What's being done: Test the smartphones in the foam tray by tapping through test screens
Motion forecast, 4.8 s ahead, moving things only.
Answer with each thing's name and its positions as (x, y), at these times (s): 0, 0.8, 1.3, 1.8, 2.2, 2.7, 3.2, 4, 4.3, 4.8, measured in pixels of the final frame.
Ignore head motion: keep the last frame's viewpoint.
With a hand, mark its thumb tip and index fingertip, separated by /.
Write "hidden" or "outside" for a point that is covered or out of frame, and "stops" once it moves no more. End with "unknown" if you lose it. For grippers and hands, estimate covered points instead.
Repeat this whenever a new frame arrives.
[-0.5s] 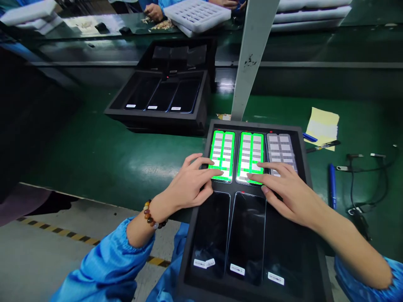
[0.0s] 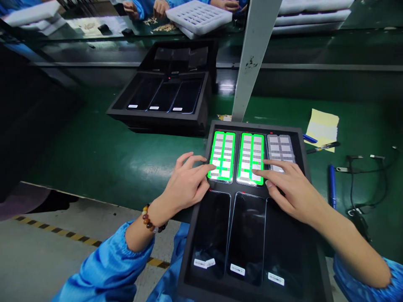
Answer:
left hand: (203, 178)/(218, 170) (206, 177)/(219, 169) (211, 169)/(223, 160) (207, 167)/(217, 159) (222, 163)/(235, 156) (213, 160)/(218, 153) (224, 158)/(234, 151) (225, 151)/(235, 142) (214, 149)/(221, 140) (214, 142)/(222, 131)
right hand: (270, 184)/(254, 175) (257, 181)/(241, 174) (268, 173)/(255, 164) (275, 172)/(261, 163) (257, 164)/(244, 157) (267, 160)/(256, 153) (261, 158)/(248, 151) (256, 148)/(243, 143) (279, 148)/(263, 141) (285, 142)/(272, 134)

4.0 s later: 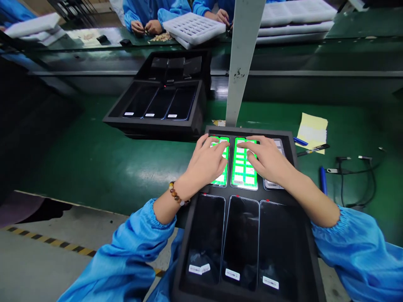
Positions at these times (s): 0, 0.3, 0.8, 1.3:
left hand: (219, 155)/(229, 146) (208, 154)/(215, 145) (208, 147)/(216, 136) (207, 148)/(216, 138)
right hand: (248, 152)/(237, 147) (270, 151)/(256, 145) (276, 146)/(264, 138) (284, 188)/(266, 172)

